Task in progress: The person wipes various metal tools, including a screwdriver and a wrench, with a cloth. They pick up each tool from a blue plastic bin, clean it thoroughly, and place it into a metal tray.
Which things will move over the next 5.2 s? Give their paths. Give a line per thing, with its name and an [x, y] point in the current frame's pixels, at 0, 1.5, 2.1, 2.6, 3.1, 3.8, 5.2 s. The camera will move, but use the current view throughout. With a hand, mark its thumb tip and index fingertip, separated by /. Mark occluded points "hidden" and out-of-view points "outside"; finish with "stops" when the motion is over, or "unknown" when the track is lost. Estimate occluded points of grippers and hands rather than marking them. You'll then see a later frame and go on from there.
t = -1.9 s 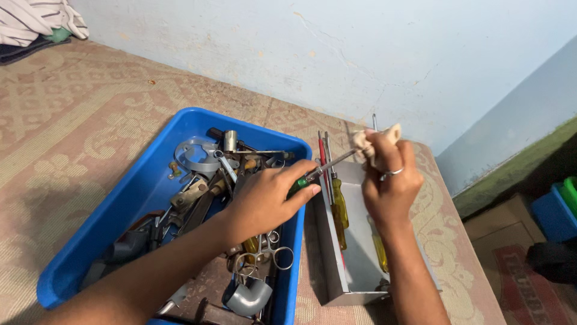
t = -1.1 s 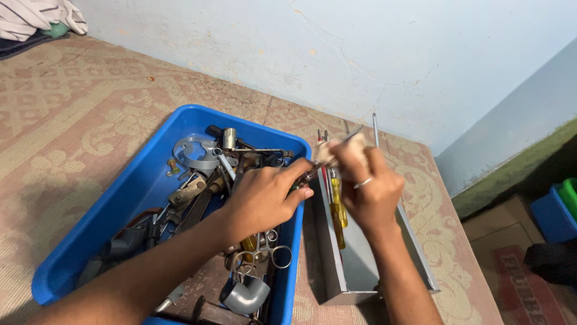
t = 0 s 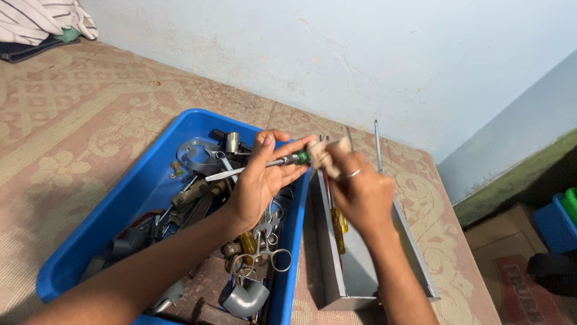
green-handled screwdriver: [287, 160] [305, 172] [312, 178] [307, 176] [307, 177] [310, 180] [309, 185]
beige cloth: [328, 154] [343, 152] [359, 153] [367, 141] [361, 145] [371, 143] [369, 148]
left hand: [266, 138]/[286, 142] [295, 174]/[300, 212] [301, 185]/[301, 215] [296, 181]/[299, 212] [299, 180]/[306, 212] [300, 186]/[305, 209] [300, 191]/[308, 208]
right hand: [327, 175]/[332, 146] [351, 171]/[342, 144] [355, 166]/[356, 145] [364, 157]/[367, 131] [357, 158]/[360, 136] [365, 156]/[371, 131] [365, 161]/[368, 136]

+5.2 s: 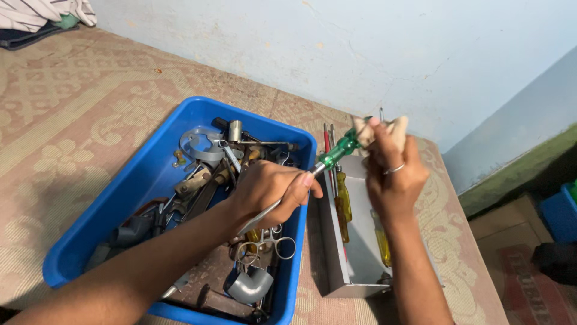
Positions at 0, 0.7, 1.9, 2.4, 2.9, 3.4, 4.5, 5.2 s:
green-handled screwdriver: [317, 169] [315, 161] [309, 160] [317, 162] [323, 168] [322, 170] [322, 163] [296, 151]
beige cloth: [379, 132] [361, 137] [339, 145] [363, 136] [389, 128] [374, 133] [378, 131] [326, 151]
left hand: [309, 174]/[315, 192] [306, 168]/[315, 187] [307, 167]/[305, 162] [313, 172]/[310, 170] [316, 178]/[316, 170] [316, 183]/[317, 167] [316, 176]/[318, 160] [304, 142]/[310, 135]
right hand: [374, 146]/[378, 119] [352, 155]/[349, 126] [338, 165]/[323, 140] [359, 154]/[352, 124] [384, 142]/[384, 112] [370, 153]/[369, 117] [374, 151]/[374, 114] [324, 173]/[317, 139]

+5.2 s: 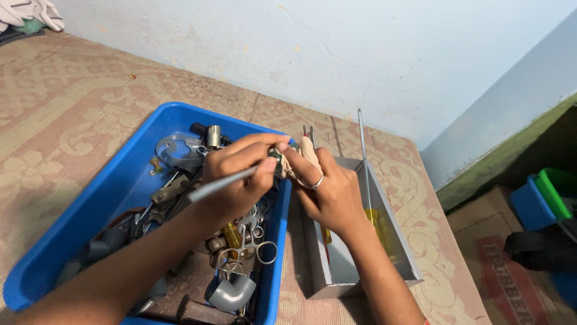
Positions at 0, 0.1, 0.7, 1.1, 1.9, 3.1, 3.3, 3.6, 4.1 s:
green-handled screwdriver: [268, 162] [263, 160] [259, 158] [280, 180] [287, 166] [281, 170] [292, 162] [295, 165] [298, 171]
beige cloth: [298, 161] [297, 160] [305, 152] [311, 151] [318, 145] [314, 150] [340, 140] [321, 148] [350, 130]
left hand: [272, 155]/[280, 147] [263, 148]/[276, 147] [259, 134]/[270, 151] [285, 163]/[290, 182] [289, 173]/[281, 169] [281, 184]/[283, 138] [282, 175]/[276, 147] [296, 181]/[281, 171] [299, 187]/[283, 187]
right hand: [298, 183]/[288, 150] [300, 183]/[287, 149] [308, 174]/[293, 146] [314, 165]/[298, 147] [324, 161]/[302, 149] [311, 166]/[300, 155] [333, 150]/[323, 142] [320, 161]/[307, 155] [341, 150]/[326, 124]

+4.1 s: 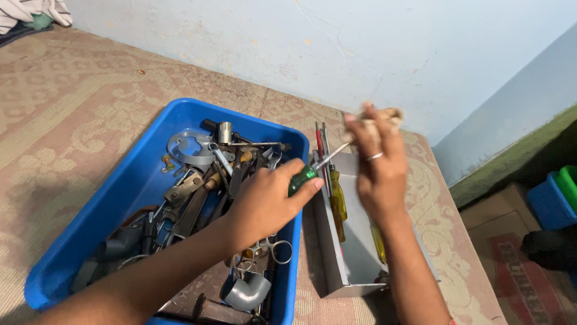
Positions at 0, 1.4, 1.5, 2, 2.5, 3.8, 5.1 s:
beige cloth: [373, 125] [368, 132] [352, 140] [357, 135] [378, 125] [381, 127] [340, 142]
left hand: [319, 183]/[301, 182] [315, 181]/[299, 172] [316, 179]/[301, 165] [318, 181]/[302, 172] [320, 182]/[302, 171] [318, 186]/[305, 176] [314, 178]/[304, 166]
right hand: [362, 144]/[349, 118] [359, 146]/[351, 140] [339, 153]/[338, 152] [346, 147]/[350, 144] [366, 140]/[375, 139] [373, 134]/[379, 141] [329, 160]/[335, 157]

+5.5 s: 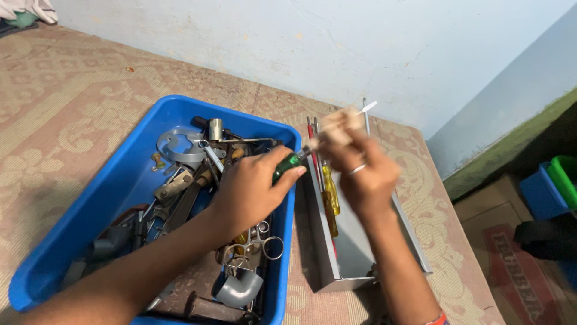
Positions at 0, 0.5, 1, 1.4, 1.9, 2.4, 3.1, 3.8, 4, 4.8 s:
beige cloth: [338, 127] [321, 135] [330, 131] [324, 131] [332, 131] [360, 122] [320, 134] [344, 124] [347, 126] [319, 139]
left hand: [302, 170]/[290, 163] [296, 168]/[292, 151] [298, 168]/[292, 149] [297, 166]/[290, 150] [298, 169]/[288, 157] [302, 175]/[291, 162] [298, 165]/[286, 148] [298, 173]/[290, 156] [301, 173]/[294, 154] [294, 167]/[287, 151]
right hand: [335, 144]/[331, 143] [317, 163]/[314, 158] [324, 151]/[324, 149] [321, 155]/[318, 151] [327, 148]/[324, 150] [348, 137]/[351, 131] [310, 160]/[314, 155] [339, 140]/[336, 133] [342, 142]/[339, 137] [318, 164]/[313, 160]

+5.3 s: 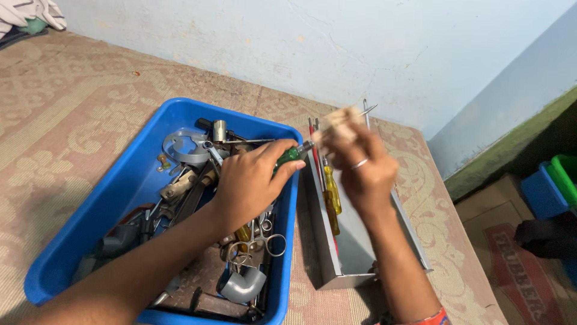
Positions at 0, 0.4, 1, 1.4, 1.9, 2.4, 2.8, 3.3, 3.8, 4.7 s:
beige cloth: [338, 126] [340, 125] [358, 118] [366, 116] [371, 117] [366, 118] [368, 116] [365, 118] stops
left hand: [301, 164]/[291, 144] [302, 165]/[295, 145] [304, 170]/[296, 156] stops
right hand: [337, 139]/[333, 134] [329, 146]/[333, 139] [354, 131]/[351, 124] [355, 131]/[358, 121] [369, 133]/[364, 124] [358, 133]/[360, 123] [364, 132]/[363, 121] [358, 135]/[360, 121] [353, 134]/[355, 125] [353, 129]/[354, 122]

